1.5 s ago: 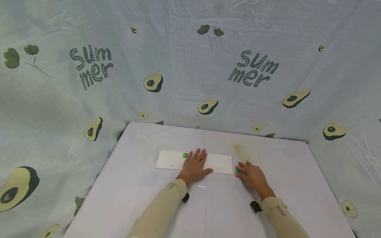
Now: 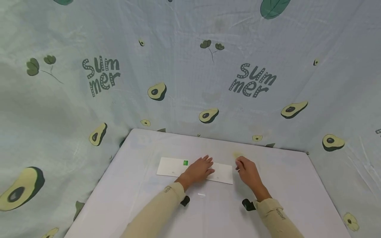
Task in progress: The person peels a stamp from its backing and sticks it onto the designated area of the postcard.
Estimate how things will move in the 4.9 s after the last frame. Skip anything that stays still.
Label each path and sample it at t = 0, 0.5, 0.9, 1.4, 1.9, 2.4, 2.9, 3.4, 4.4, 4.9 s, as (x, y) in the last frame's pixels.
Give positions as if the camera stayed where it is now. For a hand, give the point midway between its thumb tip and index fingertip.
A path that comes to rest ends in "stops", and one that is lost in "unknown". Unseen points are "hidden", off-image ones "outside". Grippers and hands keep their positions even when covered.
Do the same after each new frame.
small green stamp: hidden (225, 159) (222, 157) (219, 152) (217, 153) (218, 155) (220, 156) (217, 155) (216, 150) (222, 158)
clear stamp backing film: hidden hidden hidden hidden hidden hidden hidden (238, 170) (241, 196) (241, 196)
left hand: (211, 167) (217, 161) (219, 158) (216, 152) (215, 153) (216, 155) (217, 156) (214, 155) (213, 148) (218, 157)
right hand: (234, 163) (223, 158) (219, 156) (215, 159) (214, 158) (217, 159) (223, 156) (238, 171) (239, 178) (223, 161)

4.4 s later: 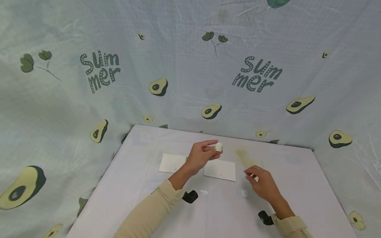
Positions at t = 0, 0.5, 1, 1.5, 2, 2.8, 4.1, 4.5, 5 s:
small green stamp: (218, 147) (225, 156) (227, 158) (229, 159) (233, 156) (233, 161) (233, 164) stops
left hand: (216, 146) (221, 154) (224, 158) (227, 162) (220, 162) (214, 168) (214, 167) unknown
right hand: (243, 175) (226, 159) (227, 159) (228, 156) (232, 154) (232, 159) (232, 162) stops

